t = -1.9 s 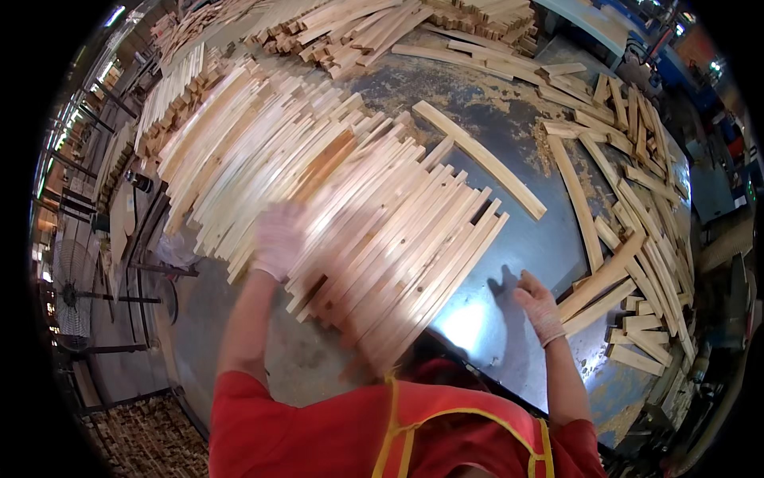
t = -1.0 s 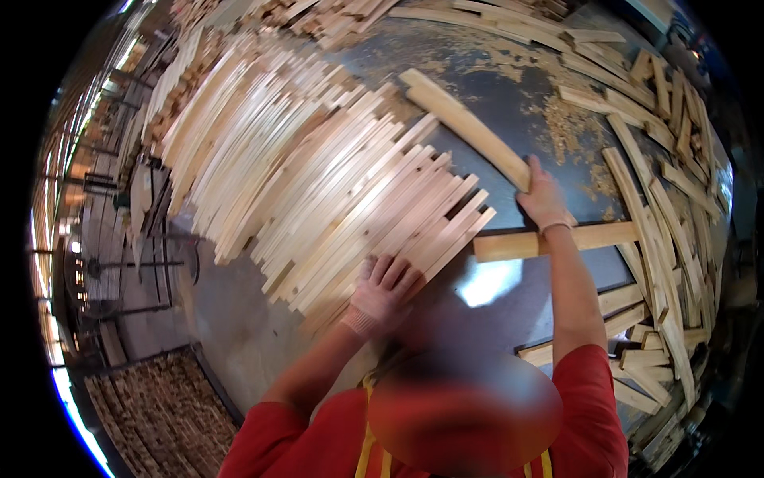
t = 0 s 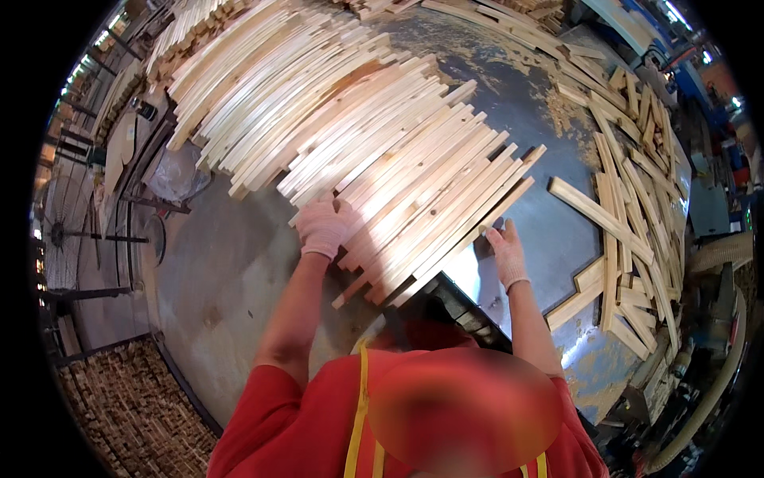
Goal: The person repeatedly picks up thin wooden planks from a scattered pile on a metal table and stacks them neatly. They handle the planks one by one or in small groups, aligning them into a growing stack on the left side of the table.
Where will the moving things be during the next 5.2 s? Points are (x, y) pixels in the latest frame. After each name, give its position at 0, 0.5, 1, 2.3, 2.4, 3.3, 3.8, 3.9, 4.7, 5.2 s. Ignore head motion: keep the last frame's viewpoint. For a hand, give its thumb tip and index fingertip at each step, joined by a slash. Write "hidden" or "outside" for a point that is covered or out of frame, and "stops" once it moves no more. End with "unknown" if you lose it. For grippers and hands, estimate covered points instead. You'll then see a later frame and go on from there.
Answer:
wide bundle of pale planks: (418, 203) (470, 217) (548, 171) (444, 200) (439, 198) (421, 187) (424, 185) (424, 187) (476, 182) (457, 29)
left hand: (344, 205)/(327, 204) (446, 192)/(413, 179) (544, 153)/(508, 107) (367, 297)/(358, 286) (378, 291)/(376, 290) (307, 154)/(313, 124) (290, 199)/(303, 206) (301, 198)/(315, 208) (420, 235)/(388, 190) (396, 52)/(374, 32)
right hand: (487, 230)/(499, 224) (510, 212)/(517, 209) (599, 197)/(603, 184) (487, 243)/(497, 224) (484, 244)/(486, 220) (468, 234)/(482, 218) (449, 243)/(476, 230) (454, 243)/(472, 231) (521, 223)/(519, 220) (512, 47)/(515, 47)

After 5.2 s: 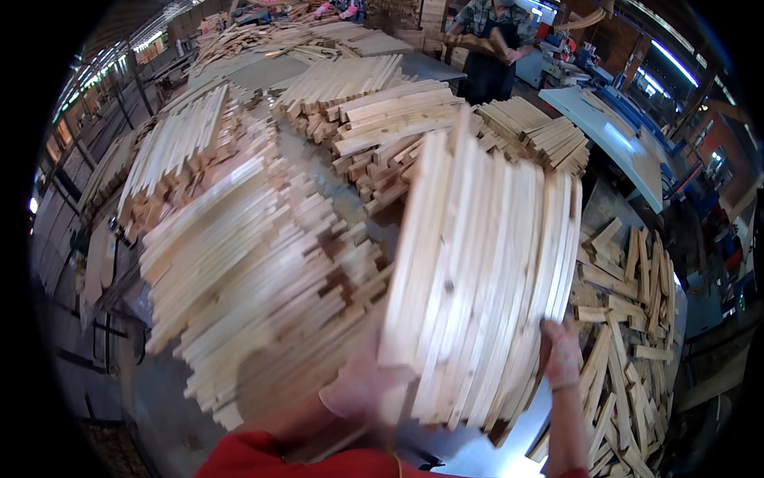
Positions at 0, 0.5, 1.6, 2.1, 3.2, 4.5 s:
wide bundle of pale planks: (483, 281) (384, 111) (389, 104) stops
thin wooden plank: hidden hidden (548, 373) (442, 403) (383, 398) hidden
thin wooden plank: hidden hidden (531, 456) (498, 449) (392, 406) hidden
flat wooden plank: hidden hidden (558, 417) (558, 417) (560, 410) (541, 428)
left hand: (412, 372)/(383, 306) (354, 128)/(347, 128) (512, 429)/(515, 400) (388, 472)/(391, 444) (293, 432)/(293, 408) outside/(380, 461)
right hand: (544, 323)/(545, 308) (443, 132)/(438, 130) (540, 442)/(547, 434) (516, 425)/(511, 421) (531, 437)/(551, 429) outside

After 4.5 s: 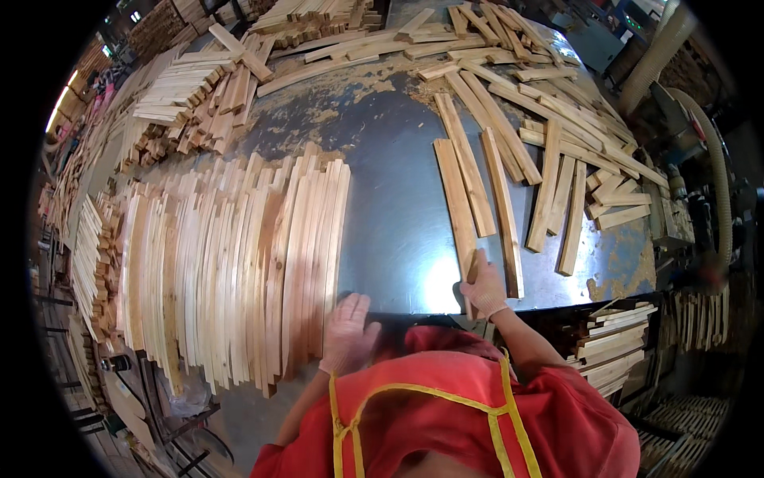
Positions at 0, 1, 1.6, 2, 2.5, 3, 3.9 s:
flat wooden plank: (458, 221) (348, 240) (350, 253) hidden hidden hidden hidden
flat wooden plank: (467, 165) (467, 165) (430, 223) (429, 212) (423, 206) (418, 229) (353, 270)
thin wooden plank: (504, 213) (504, 213) (504, 213) (504, 201) (442, 200) (435, 226) (362, 274)
pair of wooden planks: (495, 125) (495, 125) (495, 125) (495, 125) (483, 115) (451, 224) (374, 275)
left hand: (376, 324)/(362, 297) (365, 340)/(336, 313) (392, 321)/(373, 286) (413, 294)/(393, 266) (430, 292)/(410, 274) (440, 277)/(414, 264) (445, 358)/(436, 344)
right hand: (458, 283)/(474, 258) (356, 284)/(356, 265) (482, 240)/(492, 225) (485, 254)/(488, 248) (470, 153)/(484, 135) (444, 266)/(451, 235) (532, 208)/(525, 195)

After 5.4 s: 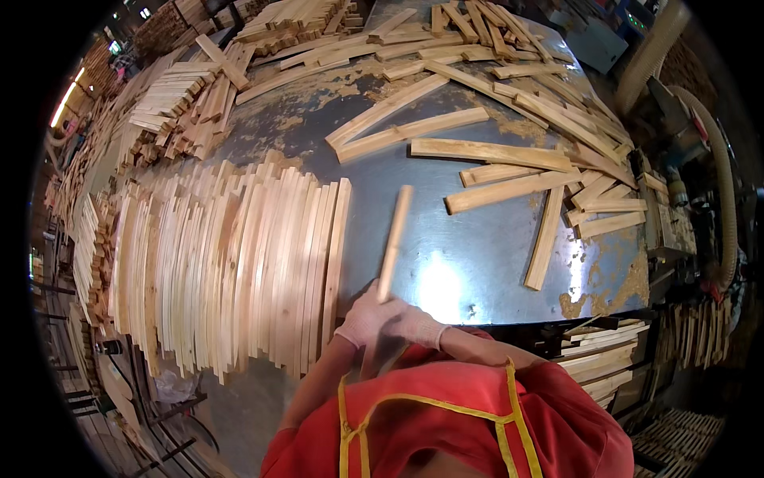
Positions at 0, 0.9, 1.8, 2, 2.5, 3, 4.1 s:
thin wooden plank: (393, 249) (340, 257) hidden hidden hidden hidden hidden
flat wooden plank: (489, 153) (479, 200) (554, 201) (489, 213) (416, 227) (358, 256) (358, 256)
pair of wooden planks: (511, 186) (511, 186) (511, 186) (511, 186) (507, 205) (469, 217) (475, 171)
flat wooden plank: (546, 237) (546, 237) (546, 237) (546, 237) (524, 215) (502, 213) (505, 213)
left hand: (395, 300)/(387, 290) (331, 315)/(315, 289) (355, 309)/(338, 278) (410, 295)/(393, 259) (414, 274)/(407, 249) (355, 327)/(335, 299) (440, 255)/(427, 219)
right hand: (390, 325)/(391, 301) (518, 218)/(504, 193) (530, 219)/(546, 203) (487, 252)/(503, 227) (509, 223)/(528, 209) (470, 234)/(487, 212) (497, 208)/(512, 191)

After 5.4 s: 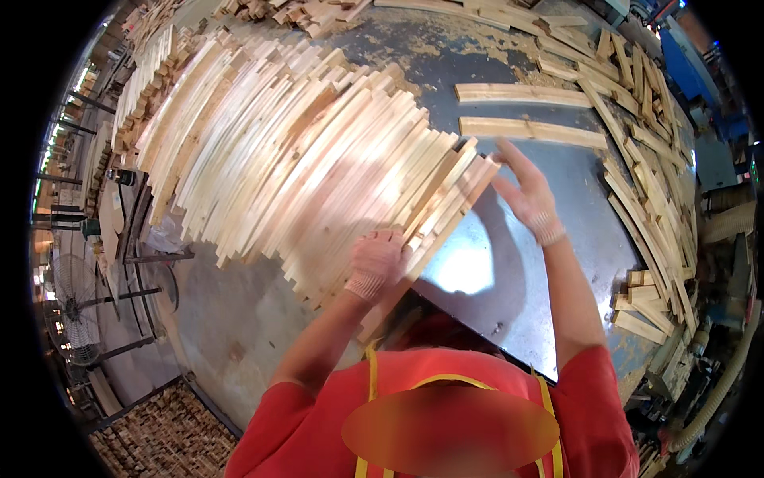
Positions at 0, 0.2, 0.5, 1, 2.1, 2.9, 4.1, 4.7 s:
pair of wooden planks: hidden hidden hidden (616, 171) (514, 236) (483, 224) (464, 212) (464, 212)
flat wooden plank: hidden hidden hidden hidden (607, 296) (554, 270) (465, 224) (465, 224)
pair of wooden planks: hidden hidden hidden hidden (642, 252) (642, 252) (616, 245) (600, 227)
left hand: (409, 250)/(398, 227) (400, 203)/(390, 192) (296, 186)/(292, 158) (418, 253)/(425, 216) (453, 273)/(464, 239) (454, 275)/(454, 225) (418, 283)/(427, 256) (463, 299)/(465, 266)
right hand: (500, 178)/(504, 145) (471, 241)/(485, 213) (463, 252)/(481, 222) (626, 197)/(643, 187) (502, 267)/(518, 249) (535, 281)/(539, 272) (604, 268)/(615, 233) (593, 234)/(577, 214)

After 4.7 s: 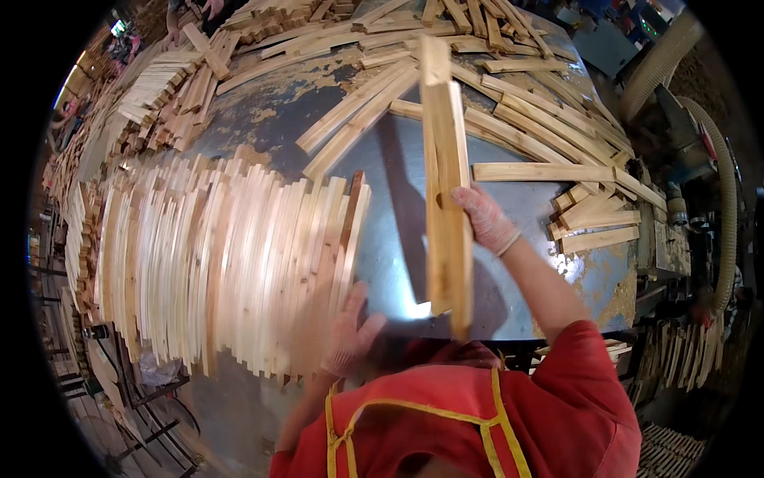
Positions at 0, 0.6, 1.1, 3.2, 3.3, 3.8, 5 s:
pair of wooden planks: (347, 239) (347, 239) (347, 239) (350, 280) (344, 273) hidden hidden
pair of wooden planks: (445, 185) (376, 263) (367, 280) (367, 280) (367, 280) hidden hidden
flat wooden plank: (543, 172) (543, 172) (504, 180) (382, 284) (382, 284) hidden hidden
thin wooden plank: hidden hidden (537, 160) (517, 176) (497, 159) (393, 272) hidden
bundle of pale and reddish planks: hidden hidden hidden hidden hidden (343, 285) (377, 262)
left hand: (374, 317)/(363, 288) (370, 362)/(347, 333) (360, 325)/(356, 295) (322, 374)/(332, 374) (308, 384)/(319, 380) (335, 309)/(318, 275) (315, 333)/(308, 334)
right hand: (452, 194)/(438, 183) (376, 262)/(386, 264) (535, 176)/(535, 140) (514, 182)/(511, 153) (500, 176)/(503, 160) (387, 267)/(392, 251) (424, 254)/(427, 238)

